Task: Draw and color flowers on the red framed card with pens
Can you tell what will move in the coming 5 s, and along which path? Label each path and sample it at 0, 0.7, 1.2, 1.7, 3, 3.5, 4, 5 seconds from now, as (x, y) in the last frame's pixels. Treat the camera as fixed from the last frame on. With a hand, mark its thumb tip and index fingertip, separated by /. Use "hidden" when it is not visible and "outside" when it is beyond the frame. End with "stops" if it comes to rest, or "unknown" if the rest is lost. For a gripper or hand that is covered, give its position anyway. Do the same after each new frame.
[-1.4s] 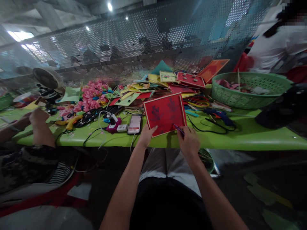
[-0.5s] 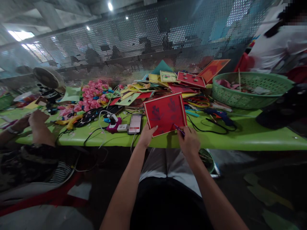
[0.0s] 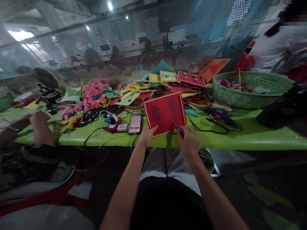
purple pen: (179, 129) (178, 129) (179, 130) (172, 132) stops
right hand: (179, 130)/(178, 129) (178, 130)/(178, 129) (178, 130)/(178, 129) (169, 131)/(168, 130) stops

